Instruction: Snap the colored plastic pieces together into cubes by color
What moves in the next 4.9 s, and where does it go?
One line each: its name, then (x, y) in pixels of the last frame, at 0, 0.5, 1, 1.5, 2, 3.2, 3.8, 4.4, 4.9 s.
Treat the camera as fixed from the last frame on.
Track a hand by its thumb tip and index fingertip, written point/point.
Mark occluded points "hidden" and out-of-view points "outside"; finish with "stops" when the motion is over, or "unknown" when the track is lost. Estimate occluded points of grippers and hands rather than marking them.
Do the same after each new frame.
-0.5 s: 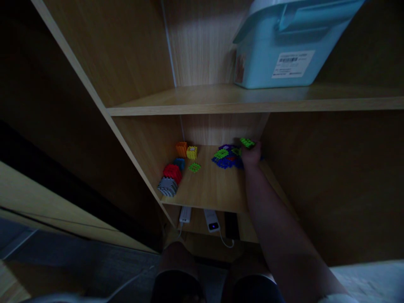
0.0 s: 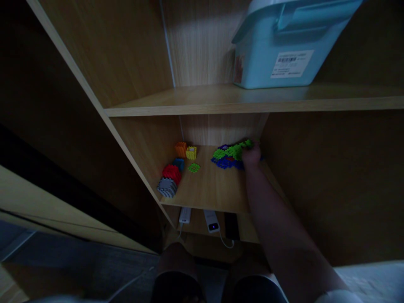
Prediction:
stack of green plastic pieces: (241, 148) (253, 153) (246, 149) (250, 154) stops
single green plastic piece: (194, 167) (194, 167) (194, 167) (202, 167) (206, 161) (221, 153) (221, 153) hidden hidden
stack of yellow plastic pieces: (191, 152) (191, 152) (191, 152) (191, 152) (191, 152) (191, 152) (203, 157) (219, 146) (236, 140)
right hand: (246, 147)/(249, 140) (233, 151)/(232, 146) (241, 149)/(242, 142) (206, 169)/(203, 166) (211, 165)/(209, 162) (192, 159)/(195, 144) (201, 161)/(198, 152) (213, 146)/(216, 142) (230, 138)/(235, 137)

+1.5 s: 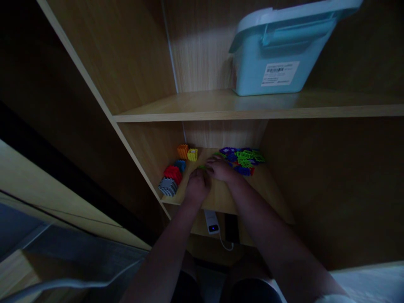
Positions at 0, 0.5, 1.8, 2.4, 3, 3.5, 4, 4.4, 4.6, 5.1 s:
single green plastic piece: (203, 168) (206, 163) (220, 155) (220, 155) hidden hidden hidden hidden hidden hidden
stack of yellow plastic pieces: (193, 154) (193, 154) (193, 154) (203, 159) (219, 148) (235, 143) (257, 143) (259, 142) (257, 141) (254, 144)
left hand: (205, 178)/(205, 173) (208, 179)/(204, 170) (201, 171)/(201, 168) (202, 170)/(201, 166) (203, 173)/(200, 166) (210, 171)/(204, 164) stops
right hand: (206, 171)/(204, 168) (211, 167)/(209, 164) (194, 161)/(196, 146) (202, 162)/(199, 154) (213, 149)/(217, 145) (230, 141)/(236, 140) (256, 139)/(256, 139) (264, 137)/(259, 137) (261, 137)/(258, 135) (257, 137)/(251, 139)

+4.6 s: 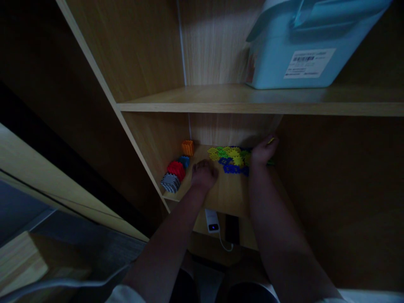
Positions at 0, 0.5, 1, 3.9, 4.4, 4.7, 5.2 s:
stack of yellow plastic pieces: (270, 141) (266, 143) (237, 160) stops
stack of gray plastic pieces: (170, 182) (170, 182) (170, 182) (171, 186) (171, 187) (174, 188) (191, 186)
right hand: (272, 136)/(268, 134) (268, 137)/(260, 138) (251, 145)/(251, 137) (172, 191)/(171, 190) (172, 192)/(173, 192) (174, 193)/(174, 191) (186, 194)/(187, 187)

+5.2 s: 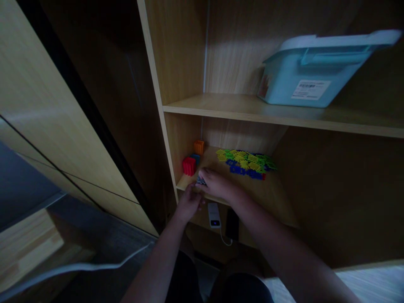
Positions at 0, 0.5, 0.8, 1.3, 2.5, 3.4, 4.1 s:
stack of gray plastic pieces: (201, 180) (217, 177) (233, 156) stops
left hand: (203, 194)/(199, 186) (212, 184)/(213, 182) (223, 154)/(228, 157) (236, 155)/(235, 152) (236, 159)/(230, 152) stops
right hand: (198, 186)/(199, 180) (215, 186)/(217, 176) (227, 159)/(238, 155) (233, 159)/(238, 155) (236, 155)/(239, 155) stops

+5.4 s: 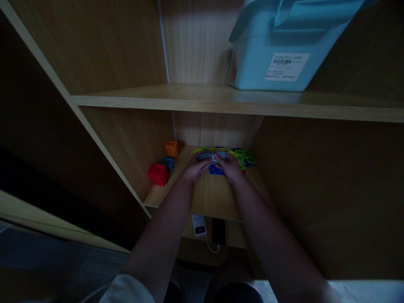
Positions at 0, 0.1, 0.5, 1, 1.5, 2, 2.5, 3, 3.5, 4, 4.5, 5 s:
right hand: (214, 154)/(216, 155) (214, 154)/(215, 155) (214, 154)/(215, 155) (214, 154)/(215, 155) (213, 154)/(215, 155) (214, 154)/(216, 155) (214, 154)/(216, 155) (217, 152)/(218, 154) (223, 149)/(223, 154) (229, 145)/(232, 150) (210, 156)/(212, 154) (217, 150)/(220, 155)

